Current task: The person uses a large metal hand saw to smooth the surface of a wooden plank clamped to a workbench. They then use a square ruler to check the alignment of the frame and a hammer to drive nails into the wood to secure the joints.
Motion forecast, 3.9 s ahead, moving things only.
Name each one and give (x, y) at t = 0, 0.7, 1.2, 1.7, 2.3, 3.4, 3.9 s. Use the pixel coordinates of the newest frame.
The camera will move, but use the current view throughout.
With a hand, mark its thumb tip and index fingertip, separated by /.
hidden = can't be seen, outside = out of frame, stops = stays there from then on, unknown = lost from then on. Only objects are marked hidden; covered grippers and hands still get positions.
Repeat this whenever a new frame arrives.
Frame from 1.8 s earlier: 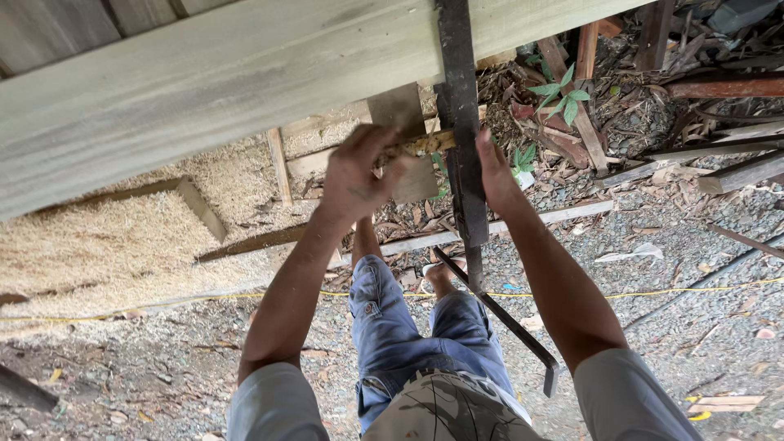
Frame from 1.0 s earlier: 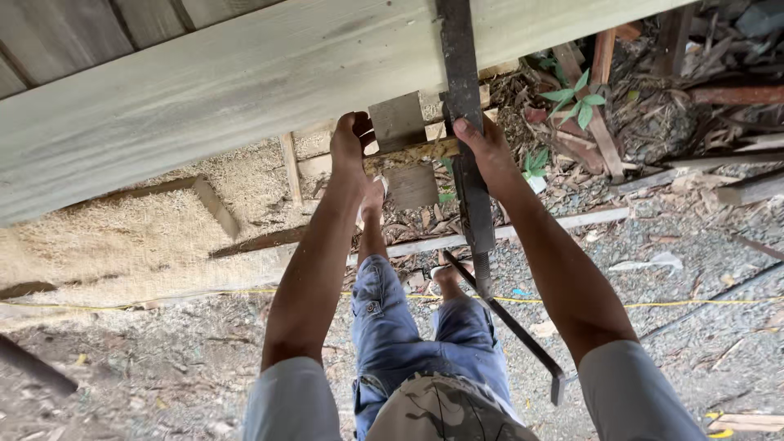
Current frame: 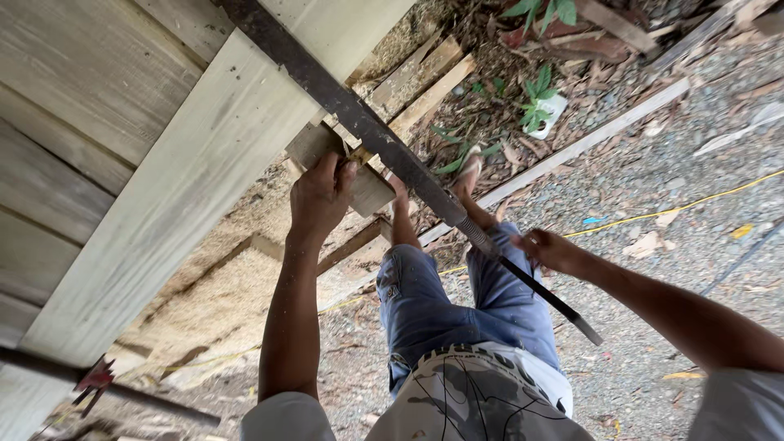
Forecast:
long metal bar clamp with screw and crank handle: (390, 149) (374, 159) (366, 151) (362, 154) (368, 166) (349, 190) (345, 213)
small yellowish-brown wooden stick: (363, 154) (351, 149) (346, 145) (339, 146) (350, 146) (368, 199) (406, 219)
left hand: (354, 160)/(344, 167) (346, 155)/(341, 166) (341, 152)/(338, 160) (336, 149)/(332, 164) (348, 148)/(345, 155) (378, 206)/(364, 204) (403, 223)/(390, 225)
right hand: (512, 238)/(524, 253) (534, 301)/(538, 322) (532, 292)/(540, 316) (531, 294)/(538, 321) (534, 304)/(532, 325) (539, 311)/(541, 333) (541, 333)/(543, 349)

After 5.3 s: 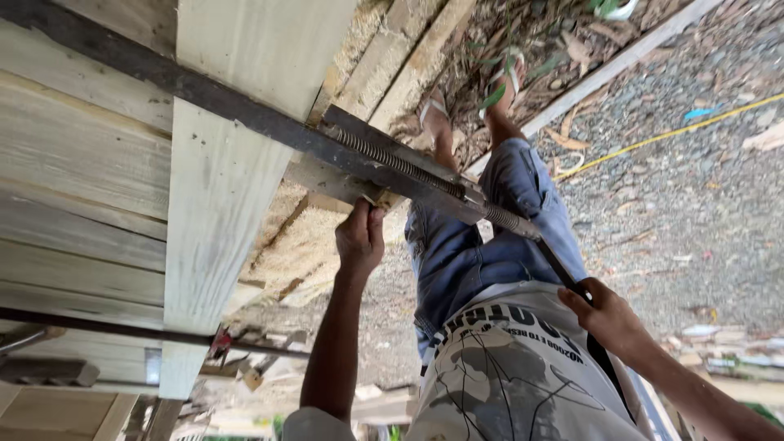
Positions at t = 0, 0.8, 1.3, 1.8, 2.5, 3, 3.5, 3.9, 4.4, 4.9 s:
long metal bar clamp with screw and crank handle: (380, 169) (469, 105) (492, 66) (481, 77) (411, 102) (383, 117) (384, 116) (386, 113) (382, 118) (387, 110)
small yellowish-brown wooden stick: (383, 198) (401, 158) (391, 103) (391, 107) (491, 148) outside outside outside outside outside
left hand: (374, 206)/(374, 202) (402, 175)/(388, 174) (394, 125)/(371, 118) (390, 127)/(363, 115) (481, 160)/(471, 143) (392, 19)/(389, 3) (390, 18)/outside outside outside outside
right hand: (563, 294)/(575, 300) (594, 287)/(598, 257) (612, 279)/(624, 277) (605, 277)/(617, 275) (565, 275)/(574, 274) (544, 276)/(562, 276) (538, 275)/(560, 276) (549, 272)/(572, 276) (558, 267)/(578, 273) (558, 264)/(578, 277)

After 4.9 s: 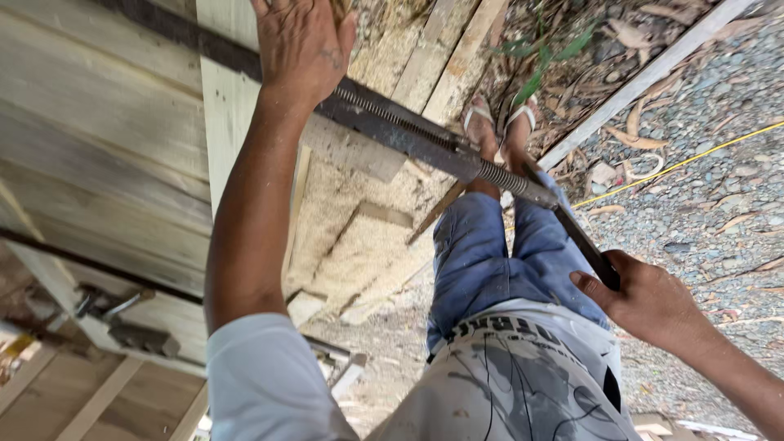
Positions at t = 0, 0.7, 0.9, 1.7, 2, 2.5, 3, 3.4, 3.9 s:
long metal bar clamp with screw and crank handle: (382, 129) (380, 121) (377, 116) (370, 105) (369, 104) (377, 84) (371, 90) stops
small yellowish-brown wooden stick: (342, 10) (321, 14) (319, 5) outside outside outside outside outside outside
left hand: (343, 20)/(319, 9) (333, 20)/outside (330, 19)/outside (325, 2)/outside (328, 5)/outside outside outside stops
right hand: (575, 273)/(605, 285) (557, 255)/(558, 277) (555, 253)/(559, 275) (560, 221)/(561, 230) (568, 216)/(566, 224) (567, 206)/(566, 218) (555, 202)/(548, 214) (549, 199)/(545, 212) (540, 198)/(537, 214)

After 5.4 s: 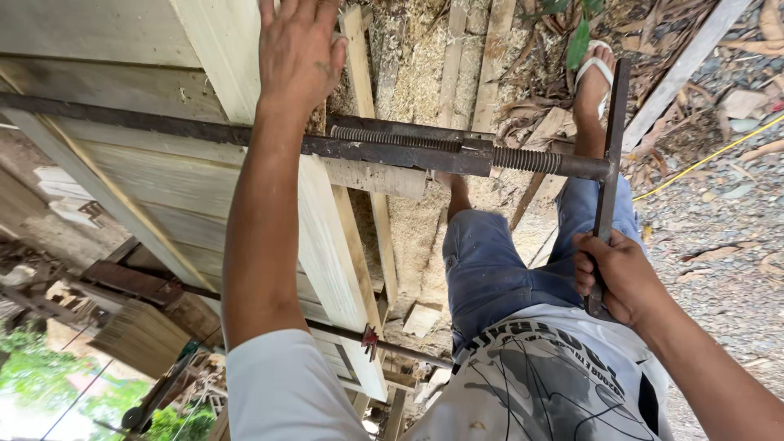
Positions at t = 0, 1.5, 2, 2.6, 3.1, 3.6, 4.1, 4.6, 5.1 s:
long metal bar clamp with screw and crank handle: (380, 149) (369, 151) (368, 152) (370, 155) (373, 142) (378, 150) (384, 151) (387, 167) (411, 183)
small yellowish-brown wooden stick: (317, 116) hidden (306, 114) (324, 99) (342, 84) (326, 103) (324, 113) (321, 127) (325, 136)
left hand: (334, 44)/(326, 10) (361, 70)/(379, 48) (309, 45)/(309, 42) (346, 21)/(365, 16) (306, 1)/outside (309, 11)/outside (313, 17)/(316, 24) (322, 17)/(331, 23) (329, 18)/(337, 30)
right hand: (579, 238)/(580, 244) (570, 224)/(580, 237) (575, 215)/(584, 228) (577, 217)/(586, 230) (580, 210)/(589, 221) (580, 209)/(594, 222) (616, 187)/(603, 213) (630, 187)/(612, 212) (650, 195)/(630, 221)

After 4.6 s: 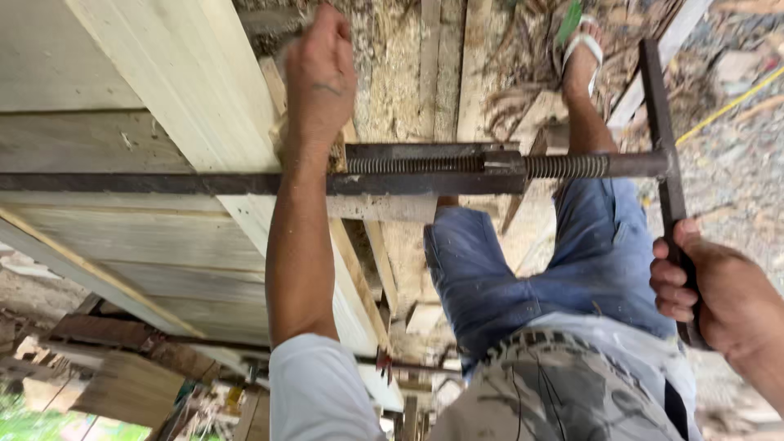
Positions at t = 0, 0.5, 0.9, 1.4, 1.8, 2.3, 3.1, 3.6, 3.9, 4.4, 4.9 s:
long metal bar clamp with screw and crank handle: (398, 178) (418, 190) (434, 186) (436, 200) (444, 146) (412, 115) (331, 178) stops
small yellowish-brown wooden stick: (337, 153) (342, 165) (338, 155) (331, 140) (325, 128) (314, 57) (305, 110) (328, 136) (315, 114) (317, 142) (311, 138)
left hand: (340, 26)/(350, 33) (349, 29)/(358, 42) (356, 42)/(368, 57) (365, 17)/(375, 32) (339, 26)/(337, 32) (80, 102)/(57, 92) (148, 83)/(95, 77) (161, 74)/(120, 70) (164, 71)/(119, 68) (138, 90)/(83, 88) (168, 100)/(143, 95)
right hand: (689, 227)/(667, 254) (700, 229)/(675, 255) (712, 238)/(681, 265) (709, 232)/(677, 258) (720, 229)/(690, 257) (674, 286)/(658, 283) (238, 25)/(290, 44) (305, 107)/(316, 108) (307, 102)/(318, 100) (299, 129)/(313, 123) (303, 142)/(320, 139)

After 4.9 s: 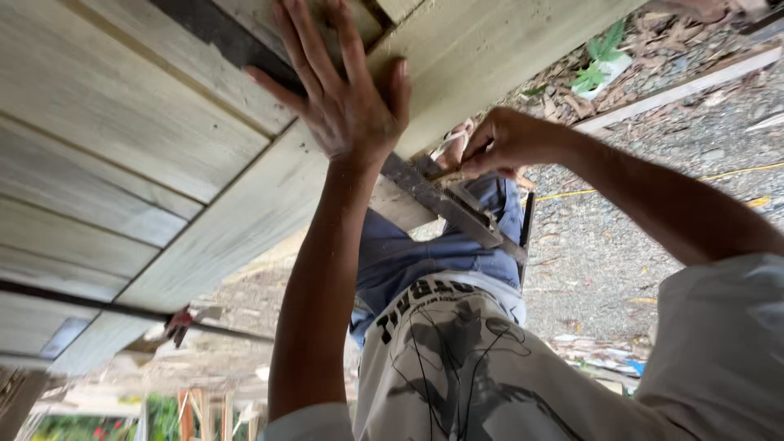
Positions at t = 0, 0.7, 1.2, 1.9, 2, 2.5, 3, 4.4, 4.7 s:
long metal bar clamp with screw and crank handle: (439, 200) (439, 200) (439, 200) (439, 200) (439, 200) (439, 200) (439, 200) (445, 156) (436, 156)
small yellowish-brown wooden stick: (453, 176) (451, 191) (474, 180) stops
left hand: (395, 79)/(340, 34) (399, 85)/(346, 30) (386, 76)/(326, 23) (397, 86)/(335, 23) (400, 81)/(346, 17) (411, 72)/(357, 18) (439, 23)/outside (366, 17)/outside (336, 15)/outside
right hand: (468, 185)/(470, 186) (468, 184)/(467, 187) (498, 125)/(485, 131) (493, 97)/(474, 107) (495, 111)/(479, 109) (591, 205)/(583, 199) (600, 355)/(594, 346) (551, 305)/(553, 314) (540, 306)/(540, 312)

